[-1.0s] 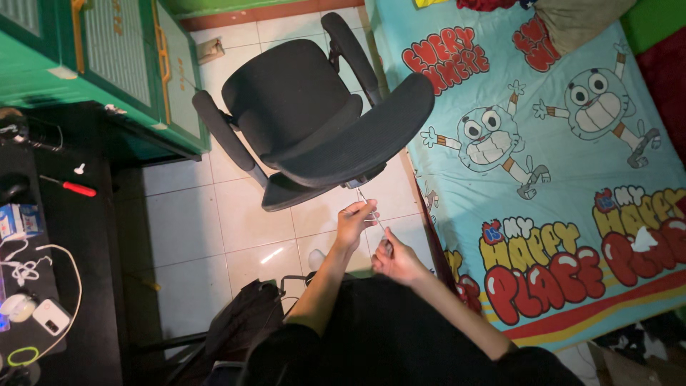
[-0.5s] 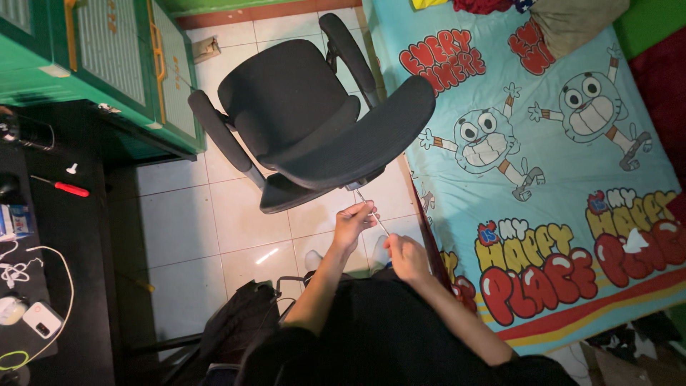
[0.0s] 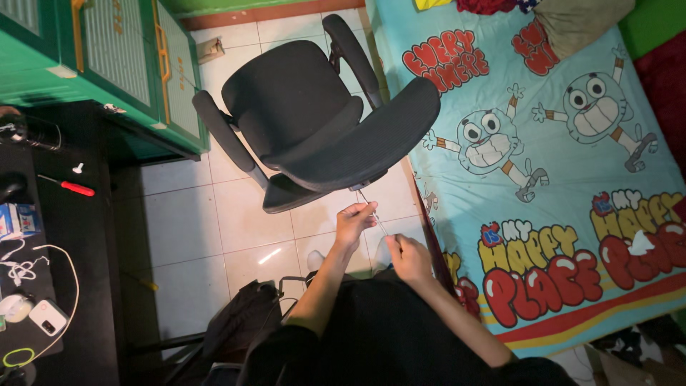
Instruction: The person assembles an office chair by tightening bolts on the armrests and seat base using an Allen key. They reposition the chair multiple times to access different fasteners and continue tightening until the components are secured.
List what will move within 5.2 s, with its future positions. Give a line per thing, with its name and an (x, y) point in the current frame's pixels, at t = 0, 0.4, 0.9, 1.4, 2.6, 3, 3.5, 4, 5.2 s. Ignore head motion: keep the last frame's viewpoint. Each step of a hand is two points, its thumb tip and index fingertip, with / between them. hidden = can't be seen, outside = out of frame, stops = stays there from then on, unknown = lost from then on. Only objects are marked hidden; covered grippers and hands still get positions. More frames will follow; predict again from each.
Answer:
long metal screwdriver: (379, 224) (376, 221) (375, 222) (377, 221) (372, 224) (375, 223) (377, 229) (388, 220) (388, 198)
left hand: (373, 205)/(371, 209) (366, 204)/(372, 203) (367, 203)/(370, 205) (367, 202)/(367, 207) (357, 201)/(363, 199) (356, 199)/(362, 198) (356, 205)/(361, 206) (385, 199)/(390, 204) (380, 179)/(385, 177)
right hand: (389, 241)/(392, 246) (388, 238)/(384, 253) (394, 232)/(388, 246) (381, 241)/(392, 239) (385, 233)/(379, 251) (381, 244)/(389, 236) (389, 244)/(391, 244) (392, 238)/(383, 242) (397, 211)/(384, 217)

